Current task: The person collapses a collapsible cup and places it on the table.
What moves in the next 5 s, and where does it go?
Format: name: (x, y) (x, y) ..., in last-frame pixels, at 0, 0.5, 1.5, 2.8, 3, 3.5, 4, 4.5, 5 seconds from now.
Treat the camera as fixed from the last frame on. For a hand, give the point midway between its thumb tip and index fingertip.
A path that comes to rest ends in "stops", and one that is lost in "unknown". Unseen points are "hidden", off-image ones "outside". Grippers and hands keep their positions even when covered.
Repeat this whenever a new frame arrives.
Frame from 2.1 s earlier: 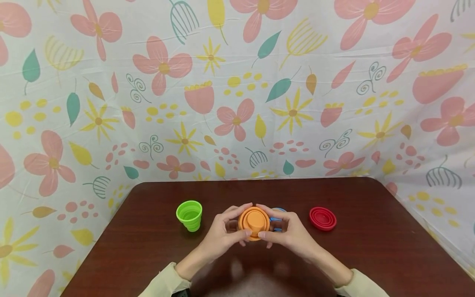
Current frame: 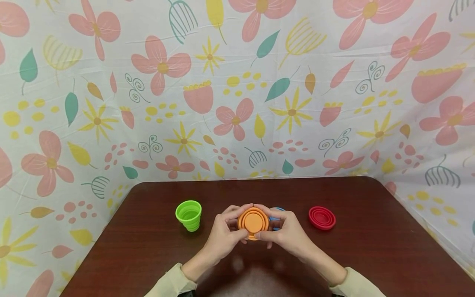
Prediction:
orange collapsible cup: (253, 223) (254, 224) (255, 223) (256, 223) (256, 223) (255, 224) (249, 223) (240, 221) (236, 218)
left hand: (259, 219) (262, 221) (262, 219) (257, 216) (257, 218) (260, 223) (254, 222) (241, 220) (236, 223)
right hand: (261, 221) (264, 221) (265, 217) (267, 218) (266, 220) (264, 222) (257, 221) (247, 219) (244, 217)

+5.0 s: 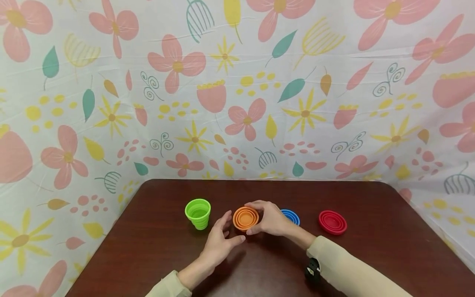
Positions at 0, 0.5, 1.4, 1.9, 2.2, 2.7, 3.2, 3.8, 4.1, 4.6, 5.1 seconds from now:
left hand: (245, 223) (245, 221) (244, 221) (250, 220) (257, 226) (259, 235) (224, 226) (195, 213) (195, 211) (198, 211) (199, 212)
right hand: (253, 218) (253, 216) (254, 218) (260, 221) (266, 232) (270, 237) (247, 224) (226, 215) (218, 211) (212, 211) (212, 211)

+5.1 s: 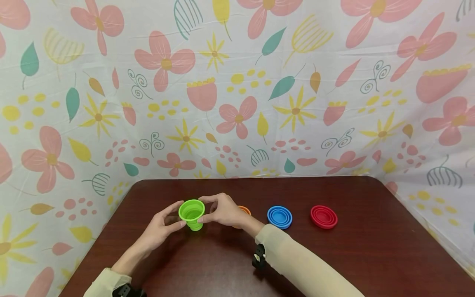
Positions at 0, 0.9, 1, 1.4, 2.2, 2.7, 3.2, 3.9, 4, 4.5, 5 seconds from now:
green collapsible cup: (192, 214) (208, 215) (212, 216) (223, 219) (242, 222) (251, 222) (255, 222) (255, 227) stops
left hand: (192, 212) (209, 212) (212, 213) (224, 214) (243, 216) (251, 217) (255, 217) stops
right hand: (205, 210) (221, 212) (224, 212) (236, 215) (255, 220) (264, 221) (269, 218) stops

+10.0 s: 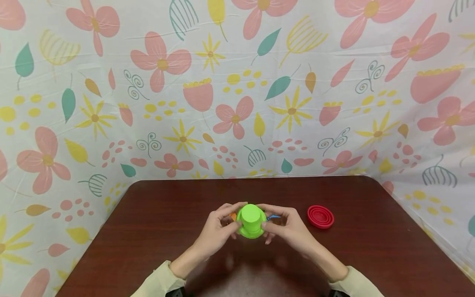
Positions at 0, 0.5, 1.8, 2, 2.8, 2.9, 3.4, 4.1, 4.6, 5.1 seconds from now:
left hand: (253, 213) (256, 215) (257, 215) (256, 215) (258, 216) (257, 216) (257, 218) (258, 221) (254, 213) (255, 215)

